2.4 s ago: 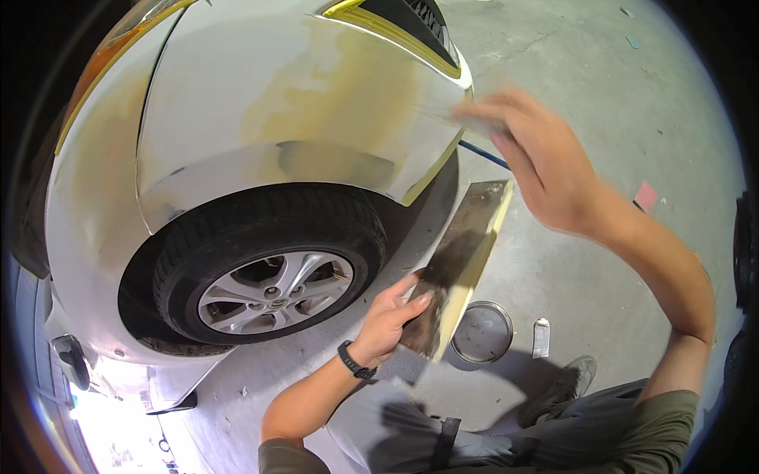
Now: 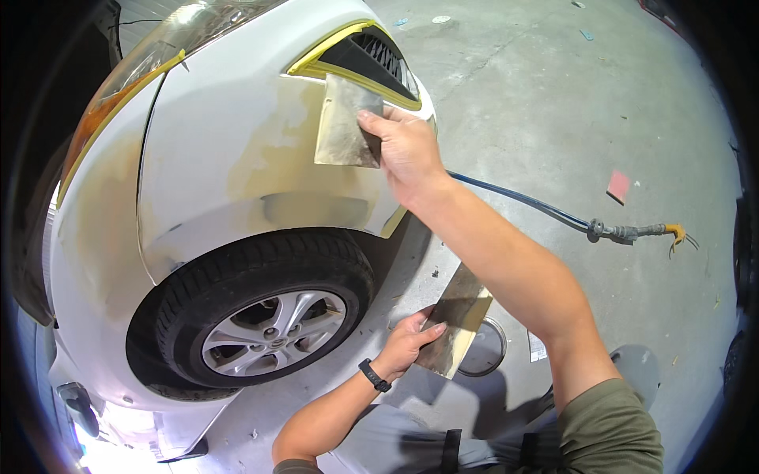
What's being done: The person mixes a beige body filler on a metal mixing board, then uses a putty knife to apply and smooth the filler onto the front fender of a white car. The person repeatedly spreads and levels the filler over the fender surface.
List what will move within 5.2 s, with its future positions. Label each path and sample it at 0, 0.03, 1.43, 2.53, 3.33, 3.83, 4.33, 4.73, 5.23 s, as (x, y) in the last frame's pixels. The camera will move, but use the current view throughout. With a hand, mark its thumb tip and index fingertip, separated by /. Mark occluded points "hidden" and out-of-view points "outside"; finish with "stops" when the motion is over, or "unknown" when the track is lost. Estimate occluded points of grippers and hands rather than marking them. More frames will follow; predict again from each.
large rectangular metal mixing board: (455, 318) (455, 318) (443, 282) (407, 327) (416, 330) (424, 314) (475, 275) (479, 262) (510, 262)
small metal putty knife: (347, 123) (345, 124) (421, 139) (390, 181) (409, 186) (422, 163) (541, 187) (551, 256) (559, 226)
left hand: (444, 326)/(447, 306) (444, 327)/(446, 306) (420, 310)/(433, 296) (386, 346)/(397, 340) (392, 351)/(401, 341) (400, 339)/(409, 328) (444, 316)/(448, 290) (450, 302)/(443, 274) (476, 299)/(474, 272)
right hand: (364, 112)/(357, 111) (359, 115)/(352, 116) (441, 149)/(424, 140) (412, 201)/(386, 180) (426, 201)/(408, 184) (447, 171)/(424, 159) (548, 178)/(545, 168) (561, 244)/(558, 227) (571, 218)/(569, 198)

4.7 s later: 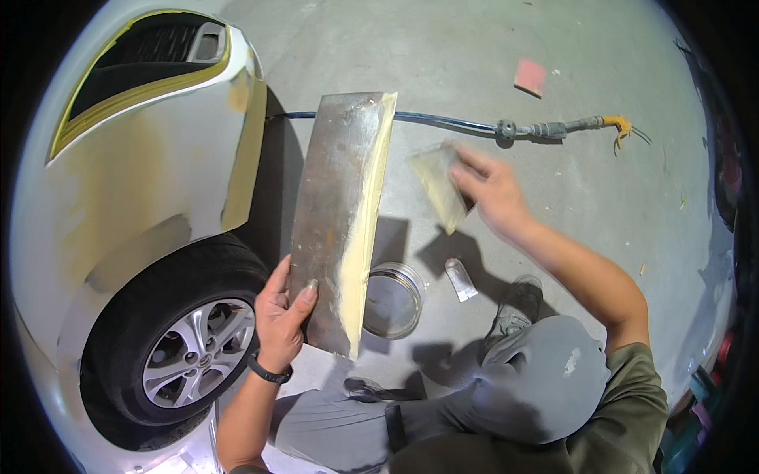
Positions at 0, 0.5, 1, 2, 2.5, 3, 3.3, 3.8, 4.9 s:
large rectangular metal mixing board: (339, 223) (379, 215) (387, 185) (354, 194) (392, 229) (401, 212) (342, 224) (264, 278) (245, 285)
small metal putty knife: (441, 185) (445, 143) (432, 193) (395, 284) (395, 150) (423, 143) (415, 154) (405, 187) (345, 265)
left hand: (311, 287)/(303, 250) (333, 279)/(326, 244) (341, 245)/(332, 210) (316, 245)/(314, 219) (371, 274)/(405, 280) (403, 240)/(425, 229) (345, 235)/(339, 215) (242, 281)/(273, 264) (404, 388)/(403, 382)
right hand: (449, 167)/(444, 145) (460, 130)/(453, 104) (450, 184)/(443, 154) (421, 252)/(393, 215) (423, 143)/(413, 109) (440, 134)/(431, 101) (431, 149)/(415, 112) (411, 175)/(397, 146) (340, 241)/(329, 234)

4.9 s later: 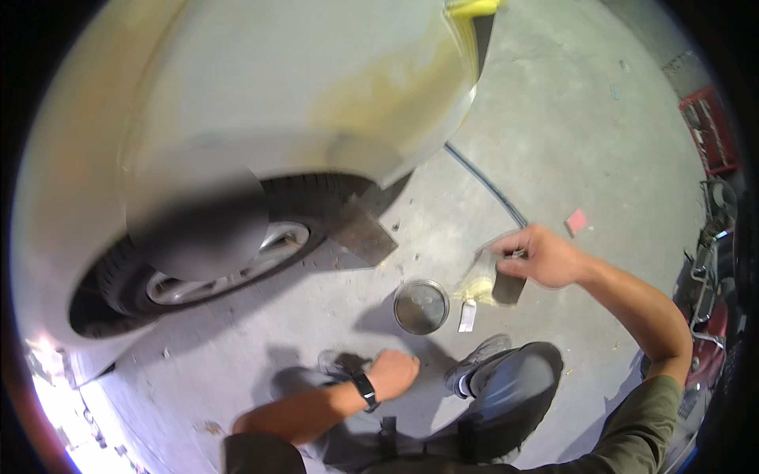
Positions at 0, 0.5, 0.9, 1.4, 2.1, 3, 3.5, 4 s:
small metal putty knife: (492, 278) (590, 457) hidden hidden (309, 446) (112, 427) (99, 409) (88, 426)
left hand: (410, 374)/(409, 370) (394, 435)/(402, 419) (257, 456)/(257, 441) outside outside outside outside outside
right hand: (505, 267)/(487, 256) (603, 442)/(589, 441) unknown

